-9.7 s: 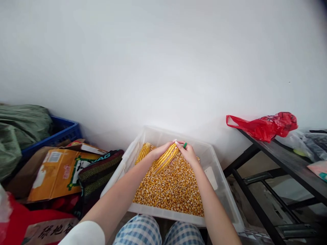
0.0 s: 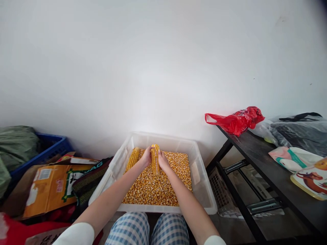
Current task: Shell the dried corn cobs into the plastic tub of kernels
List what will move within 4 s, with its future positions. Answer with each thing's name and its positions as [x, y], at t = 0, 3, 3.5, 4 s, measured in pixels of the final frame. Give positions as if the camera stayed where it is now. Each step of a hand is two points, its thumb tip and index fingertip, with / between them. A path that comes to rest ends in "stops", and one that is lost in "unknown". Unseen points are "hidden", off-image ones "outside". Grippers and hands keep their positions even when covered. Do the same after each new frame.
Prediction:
dried yellow corn cob: [155, 159] [153, 151] [152, 151] [155, 146]
left hand: [154, 148]/[156, 150] [156, 146]/[157, 147] [154, 147]/[155, 147] [153, 140]/[160, 144]
right hand: [159, 150]/[156, 153] [167, 141]/[162, 140] unknown

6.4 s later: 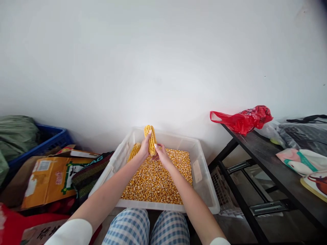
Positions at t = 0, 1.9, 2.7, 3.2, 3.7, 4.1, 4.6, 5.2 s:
dried yellow corn cob: [150, 141] [152, 146] [154, 146] [155, 146] [156, 146] [156, 147] stops
left hand: [150, 133]/[156, 136] [151, 136]/[159, 140] [155, 138]/[158, 139] [155, 137]/[160, 139] [156, 137]/[161, 139] [158, 139]/[161, 139] [160, 140]/[163, 140] [160, 141]/[162, 141]
right hand: [156, 146]/[156, 144] [158, 147]/[152, 150] stops

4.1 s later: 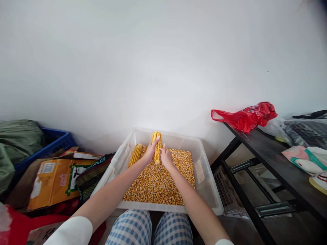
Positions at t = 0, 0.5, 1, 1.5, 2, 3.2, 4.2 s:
dried yellow corn cob: [157, 148] [158, 148] [158, 149] [160, 148] [172, 147] [176, 152] [174, 150]
left hand: [159, 139]/[162, 139] [160, 140]/[163, 140] [160, 141]/[163, 142] [159, 138]/[167, 144] [170, 161]/[172, 150] [175, 163]/[171, 156] [175, 162]/[171, 155]
right hand: [164, 145]/[157, 150] [163, 144]/[156, 148] [163, 144]/[157, 151] [177, 138]/[172, 139] [178, 139]/[181, 140] [190, 142]/[182, 143] unknown

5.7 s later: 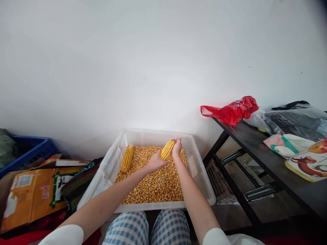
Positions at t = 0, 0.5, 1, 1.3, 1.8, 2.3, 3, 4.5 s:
dried yellow corn cob: [168, 150] [163, 147] [163, 146] [163, 146] [162, 146] [162, 146] [162, 146] [160, 149]
left hand: [168, 163]/[164, 155] [166, 157]/[162, 152] [167, 156]/[164, 152] [166, 156]/[164, 151] [166, 155]/[164, 150] [165, 157]/[162, 151] [164, 158]/[162, 151] [159, 159]/[157, 150]
right hand: [182, 137]/[173, 141] [170, 137]/[167, 139] [172, 137]/[167, 137] [171, 138]/[167, 137] [167, 139]/[167, 135] [170, 137]/[166, 137] [170, 138]/[166, 138] [169, 139]/[165, 143]

